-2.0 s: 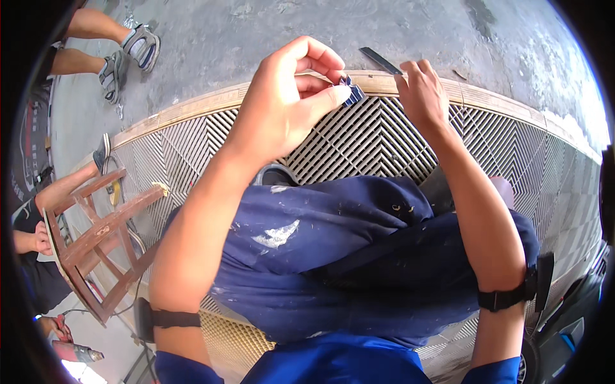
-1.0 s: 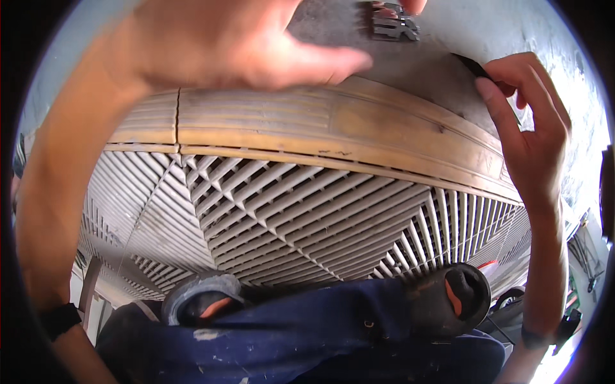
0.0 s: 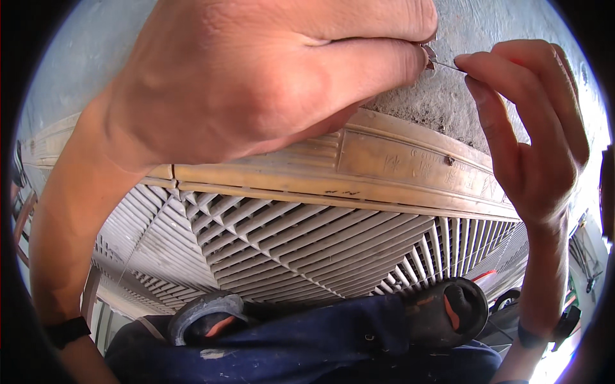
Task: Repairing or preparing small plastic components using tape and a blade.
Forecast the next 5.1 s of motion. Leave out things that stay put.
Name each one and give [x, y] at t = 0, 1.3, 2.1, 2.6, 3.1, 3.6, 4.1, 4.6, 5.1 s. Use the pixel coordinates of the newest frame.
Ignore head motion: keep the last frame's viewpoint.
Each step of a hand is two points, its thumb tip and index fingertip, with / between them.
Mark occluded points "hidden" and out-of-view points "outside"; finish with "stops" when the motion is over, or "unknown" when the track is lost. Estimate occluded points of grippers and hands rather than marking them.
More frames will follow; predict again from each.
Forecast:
black snap-off knife blade: [452, 67] [445, 55] [449, 63] [487, 97] [479, 91] [445, 63] [472, 95] [461, 165] hidden
left hand: [357, 62]/[396, 54] [357, 67]/[388, 61] [389, 67]/[396, 61] [377, 55]/[399, 42] [409, 51]/[409, 47] [392, 50]/[403, 45] [397, 76]/[409, 56] [415, 55]/[421, 29] unknown
right hand: [487, 76]/[472, 59] [471, 55]/[457, 45] [474, 52]/[460, 42] [475, 83]/[471, 75] [465, 75]/[462, 63] [463, 69]/[461, 57] [460, 79]/[463, 74] [468, 176]/[471, 144] unknown

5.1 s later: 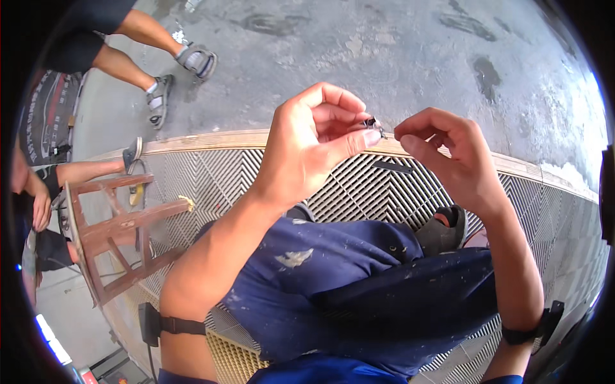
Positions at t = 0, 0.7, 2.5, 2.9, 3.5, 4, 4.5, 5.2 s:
small chrome plastic emblem: [373, 127] [358, 250] [366, 111] [367, 112] [373, 116] [371, 114] [371, 115] [364, 120]
black snap-off knife blade: [394, 167] hidden [395, 127] [386, 116] [379, 113] [375, 114] [385, 118] [393, 162]
left hand: [377, 137]/[361, 111] [351, 250]/[334, 234] [370, 117]/[363, 113] [360, 117]/[363, 109] [358, 127]/[367, 118] [355, 130]/[365, 121] [359, 127]/[368, 118] [367, 121]/[364, 112]
right hand: [402, 142]/[400, 135] [383, 241]/[382, 243] [406, 132]/[400, 124] [393, 117]/[387, 113] [388, 116]/[383, 110] [387, 122]/[381, 114] [393, 124]/[389, 118] [401, 172]/[397, 159]

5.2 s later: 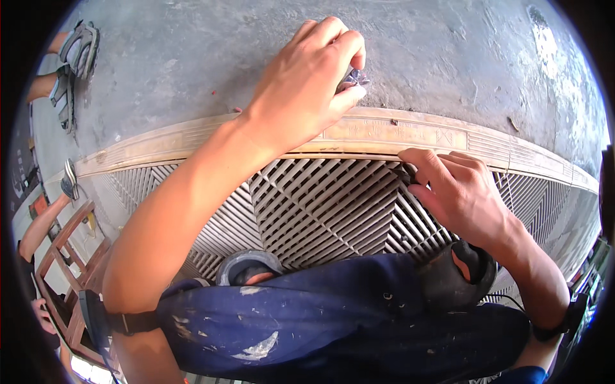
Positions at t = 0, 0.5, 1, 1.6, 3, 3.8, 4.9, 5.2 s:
small chrome plastic emblem: [354, 81] [460, 241] outside outside outside outside outside outside
black snap-off knife blade: [409, 172] [420, 209] [420, 209] [420, 209] [420, 209] [420, 209] [412, 163] [411, 160]
left hand: [359, 83]/[354, 65] [444, 268]/[472, 183] outside outside outside outside outside outside
right hand: [421, 187]/[418, 169] [495, 275]/[516, 239] outside outside/[420, 374] [441, 340]/[443, 331] [393, 242]/[393, 234] [409, 156]/[421, 147] [410, 159]/[418, 146]

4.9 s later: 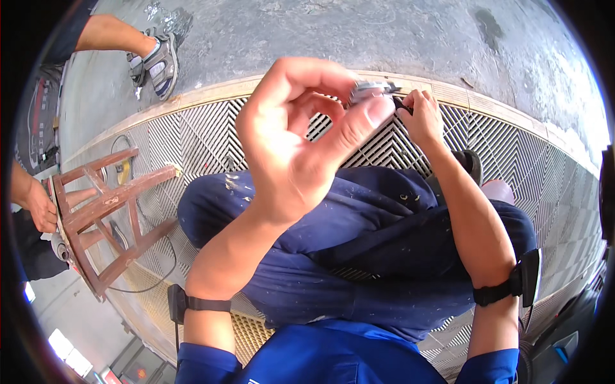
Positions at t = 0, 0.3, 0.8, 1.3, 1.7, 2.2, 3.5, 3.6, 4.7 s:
small chrome plastic emblem: [373, 91] [375, 90] [360, 89] [372, 48] [369, 59] stops
black snap-off knife blade: [401, 105] [400, 105] [401, 93] [418, 66] [395, 39] [372, 34] [365, 32] [366, 33] [383, 40]
left hand: [377, 111]/[357, 77] [351, 82]/[358, 74] [343, 81]/[334, 74] [367, 44]/[364, 41] [371, 63]/[363, 58] [368, 90]/[376, 64] [374, 88]/[376, 64] stops
right hand: [401, 109]/[407, 102] [402, 112]/[406, 104] [404, 101]/[409, 98] [412, 70]/[419, 70] [411, 64]/[407, 57] [399, 63]/[394, 55] [393, 60]/[384, 52] [394, 59]/[384, 50] [407, 56]/[403, 53]

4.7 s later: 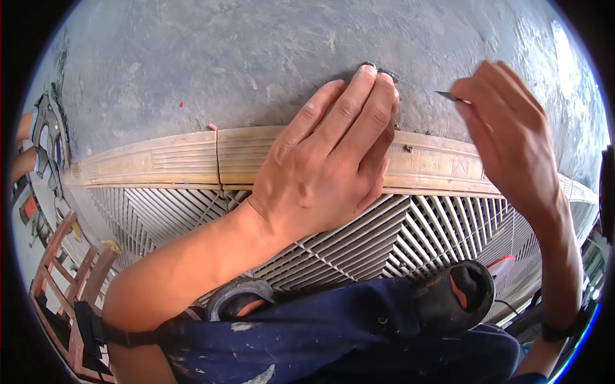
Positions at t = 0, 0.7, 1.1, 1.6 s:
black snap-off knife blade: [455, 98] [400, 72] [395, 71] [406, 82]
right hand: [466, 96]/[462, 90] [416, 79]/[416, 67] [413, 80]/[407, 66] [432, 98]/[422, 84]

